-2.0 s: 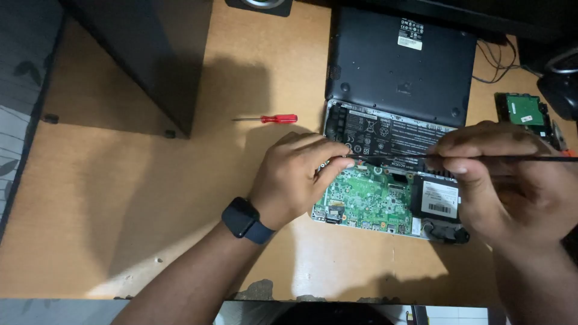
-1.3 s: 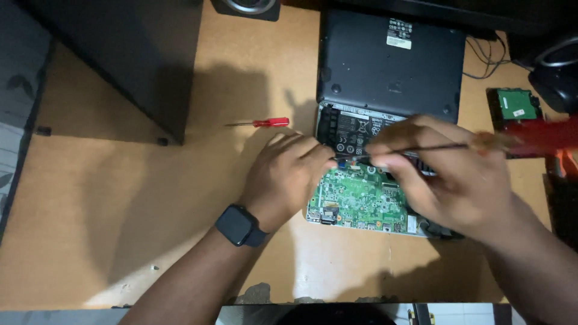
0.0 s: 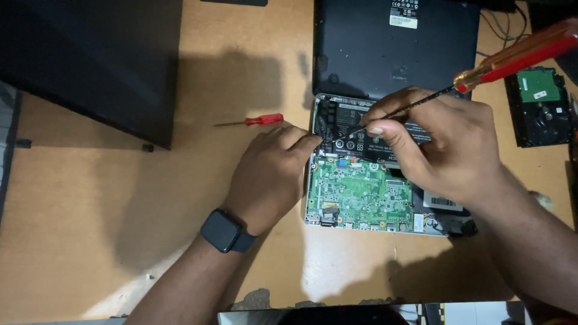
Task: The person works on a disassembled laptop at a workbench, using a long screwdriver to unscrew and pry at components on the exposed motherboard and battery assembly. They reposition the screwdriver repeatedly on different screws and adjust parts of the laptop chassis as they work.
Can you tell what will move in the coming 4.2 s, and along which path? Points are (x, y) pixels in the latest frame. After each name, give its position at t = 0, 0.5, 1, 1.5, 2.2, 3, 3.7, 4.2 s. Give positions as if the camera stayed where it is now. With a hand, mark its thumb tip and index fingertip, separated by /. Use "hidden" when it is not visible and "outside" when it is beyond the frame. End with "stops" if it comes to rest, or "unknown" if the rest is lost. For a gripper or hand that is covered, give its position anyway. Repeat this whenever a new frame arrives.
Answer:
long screwdriver with red handle: (438, 94) (466, 113) (446, 152) (429, 145) (417, 146) (414, 145) (433, 151) (426, 135)
left hand: (298, 151)/(320, 139) (295, 166)/(314, 156) (322, 178)/(321, 152) (312, 177)/(318, 150) (312, 167)/(317, 150) (312, 170)/(317, 152) (305, 173)/(314, 147) (341, 154)/(328, 153)
right hand: (372, 125)/(371, 124) (394, 132)/(390, 127) (438, 141)/(425, 135) (421, 161)/(414, 142) (405, 150)/(394, 143) (393, 148)/(386, 147) (386, 161)/(379, 157) (346, 142)/(373, 148)

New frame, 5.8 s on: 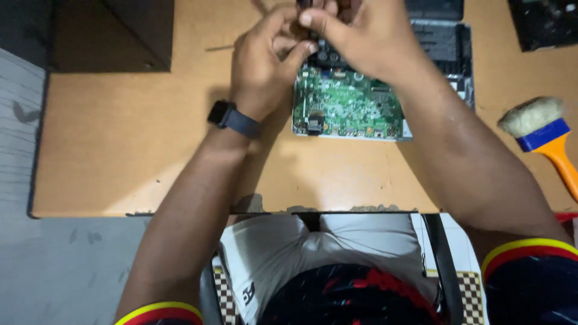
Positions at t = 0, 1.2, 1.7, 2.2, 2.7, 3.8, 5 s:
long screwdriver with red handle: (309, 7) outside outside outside outside outside outside
small black part: hidden hidden hidden hidden (258, 118) (262, 116) (263, 86)
left hand: (310, 49)/(308, 20) (314, 52)/(312, 25) (310, 49)/(310, 45) (309, 48)/(313, 45) (297, 41)/(301, 35) (248, 117)/(251, 115) (250, 83)/(258, 90)
right hand: (306, 14)/(319, 9) (309, 9)/(323, 8) (312, 10)/(319, 10) (311, 8)/(319, 15) (320, 8)/(325, 11) outside outside

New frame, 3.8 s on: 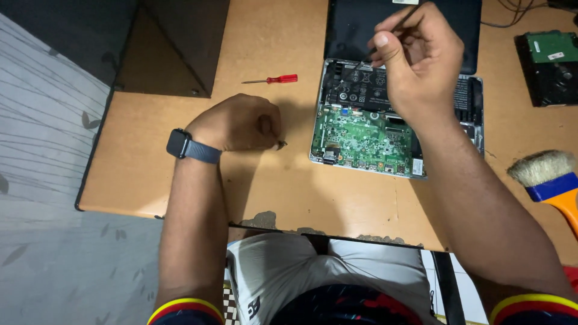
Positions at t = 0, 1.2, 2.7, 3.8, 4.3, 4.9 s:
long screwdriver with red handle: (408, 15) (401, 18) (392, 19) (387, 23) (381, 28) (379, 30)
small black part: (283, 143) (287, 117) (296, 117) stops
left hand: (271, 142)/(273, 140) (276, 113)/(282, 120) (277, 111)/(285, 113) (287, 105)/(290, 107) (280, 112)/(290, 116) (279, 112)/(288, 114)
right hand: (379, 29)/(383, 33) (372, 36)/(375, 40) (361, 46)/(366, 49) (357, 49)/(359, 48) (353, 49)/(357, 52) (352, 52)/(354, 53)

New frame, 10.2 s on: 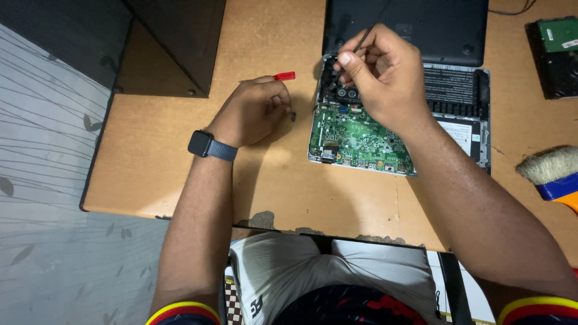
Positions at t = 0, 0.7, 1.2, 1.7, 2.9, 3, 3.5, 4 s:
long screwdriver with red handle: (368, 31) (371, 29) (370, 29) (368, 30) (374, 28) (374, 28) (366, 33) (348, 46)
left hand: (278, 106)/(286, 110) (278, 107)/(286, 110) (277, 107)/(283, 110) (276, 105)/(286, 110) (301, 112)/(304, 112) (299, 112)/(304, 112) stops
right hand: (341, 52)/(344, 55) (343, 51)/(346, 52) (344, 51)/(347, 53) (344, 51)/(349, 55) (342, 53)/(342, 53) (342, 53)/(342, 53) (336, 60)/(337, 60) (326, 73)/(330, 76)

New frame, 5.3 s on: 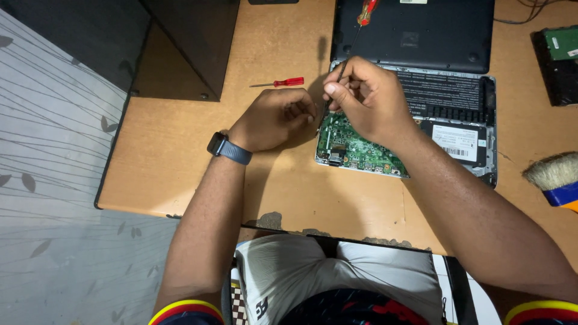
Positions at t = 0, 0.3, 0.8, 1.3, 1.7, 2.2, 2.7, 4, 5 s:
long screwdriver with red handle: (350, 54) (349, 53) (351, 54) (356, 51) (357, 50) (367, 44) (397, 37) (395, 39) (434, 17)
left hand: (303, 118)/(312, 119) (303, 118)/(312, 119) (305, 118)/(312, 119) (305, 117)/(313, 119) (304, 116)/(312, 118) (305, 101)/(305, 99) (311, 101)/(314, 97) (350, 121)/(355, 112) (353, 121)/(361, 113)
right hand: (327, 86)/(337, 92) (328, 85)/(337, 92) (330, 83)/(341, 90) (333, 80)/(338, 85) (335, 77)/(339, 83) (341, 71)/(344, 75) (369, 47)/(369, 48) (369, 67)/(369, 65) (380, 69)/(384, 55)

